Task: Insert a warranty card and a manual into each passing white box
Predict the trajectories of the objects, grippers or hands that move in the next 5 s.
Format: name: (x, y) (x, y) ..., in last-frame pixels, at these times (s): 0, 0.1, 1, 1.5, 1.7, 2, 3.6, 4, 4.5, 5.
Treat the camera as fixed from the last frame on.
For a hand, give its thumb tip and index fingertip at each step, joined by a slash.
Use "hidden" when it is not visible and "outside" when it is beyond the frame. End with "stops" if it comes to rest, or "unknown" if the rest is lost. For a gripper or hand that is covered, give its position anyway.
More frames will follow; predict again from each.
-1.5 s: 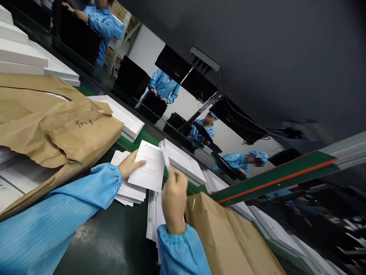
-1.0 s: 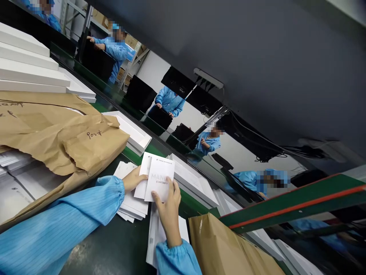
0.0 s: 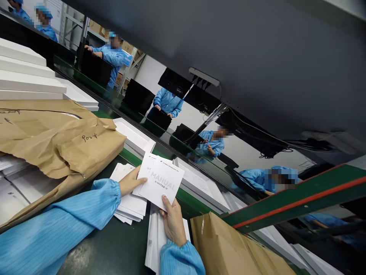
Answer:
white warranty card: (146, 174) (147, 173) (149, 171) (148, 169) (148, 169) (150, 170) (151, 146) stops
white manual booklet: (164, 183) (167, 183) (166, 182) (166, 183) (165, 183) (168, 182) (174, 184) (171, 157) (168, 158) (166, 160)
white warranty card: (132, 200) (132, 200) (132, 200) (132, 200) (132, 200) (132, 200) (132, 200) (132, 200) (132, 200) (128, 187)
left hand: (148, 178)/(151, 167) (150, 182)/(152, 169) (149, 181)/(151, 173) stops
right hand: (164, 194)/(164, 189) (165, 194)/(166, 189) (163, 195)/(159, 196) (163, 196)/(159, 195) (164, 196)/(159, 195) (166, 196)/(162, 196) (172, 194)/(173, 192) (176, 164)/(175, 164) (174, 162)/(174, 162) (135, 205)/(141, 189)

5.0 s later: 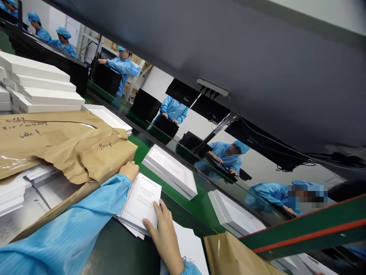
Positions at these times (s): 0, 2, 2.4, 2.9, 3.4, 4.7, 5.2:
white warranty card: (142, 201) (155, 188) (158, 190) (154, 189) (165, 184) (162, 180) (162, 180)
white manual booklet: (189, 246) (223, 267) (182, 189) (171, 193) (185, 192) (179, 192) (180, 193)
left hand: (138, 172)/(140, 175) (157, 183)/(156, 179) (162, 184)/(161, 177) (163, 186)/(162, 177) (164, 192)/(165, 184) (163, 190)/(162, 181) (162, 189)/(162, 181)
right hand: (148, 220)/(153, 203) outside (199, 204)/(198, 207) (178, 207)/(174, 200) (183, 207)/(181, 201) (180, 208)/(179, 213) (180, 208)/(177, 210)

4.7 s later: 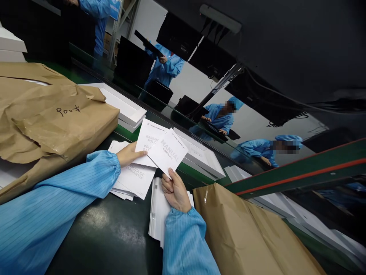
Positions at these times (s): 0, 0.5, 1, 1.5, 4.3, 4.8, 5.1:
white warranty card: (149, 143) (149, 143) (148, 146) (155, 143) (141, 115) stops
white manual booklet: (168, 152) (168, 153) (166, 153) (182, 153) (175, 129) (166, 127) (161, 127)
left hand: (150, 152)/(151, 144) (149, 152)/(150, 144) (150, 158)/(153, 147) (149, 152)/(150, 149) (136, 147)/(136, 143) (133, 144)/(134, 143) (132, 144)/(134, 144)
right hand: (170, 168)/(169, 173) (169, 168)/(166, 171) (167, 169)/(162, 169) (178, 168)/(173, 170) (181, 133)/(184, 130) unknown

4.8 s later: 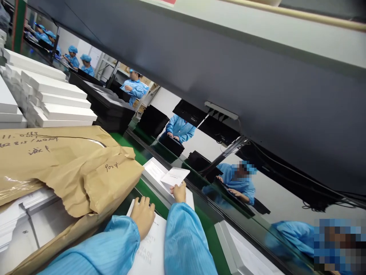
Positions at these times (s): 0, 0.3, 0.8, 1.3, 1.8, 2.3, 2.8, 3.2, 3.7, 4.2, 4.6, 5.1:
white manual booklet: (182, 193) (177, 189) (182, 197) (192, 205) (192, 205) (192, 205) (192, 205) (192, 205) hidden hidden hidden hidden
white warranty card: (150, 244) (150, 244) (150, 244) (142, 244) (144, 250) (151, 227) (154, 243) (157, 239) (155, 237) (175, 230) (172, 221) (169, 214)
white manual booklet: outside outside outside outside outside outside outside (229, 269) (180, 234) (203, 249) (199, 239) (198, 238)
left hand: (153, 210)/(153, 208) (152, 210)/(152, 209) (153, 211)/(154, 207) (142, 193)/(145, 197) (163, 222)/(160, 218) (161, 203)/(156, 192) (162, 213)/(159, 205) (162, 206)/(157, 206) (168, 215)/(164, 210) (181, 248)/(177, 246) (177, 231)/(173, 241) (177, 234)/(174, 227)

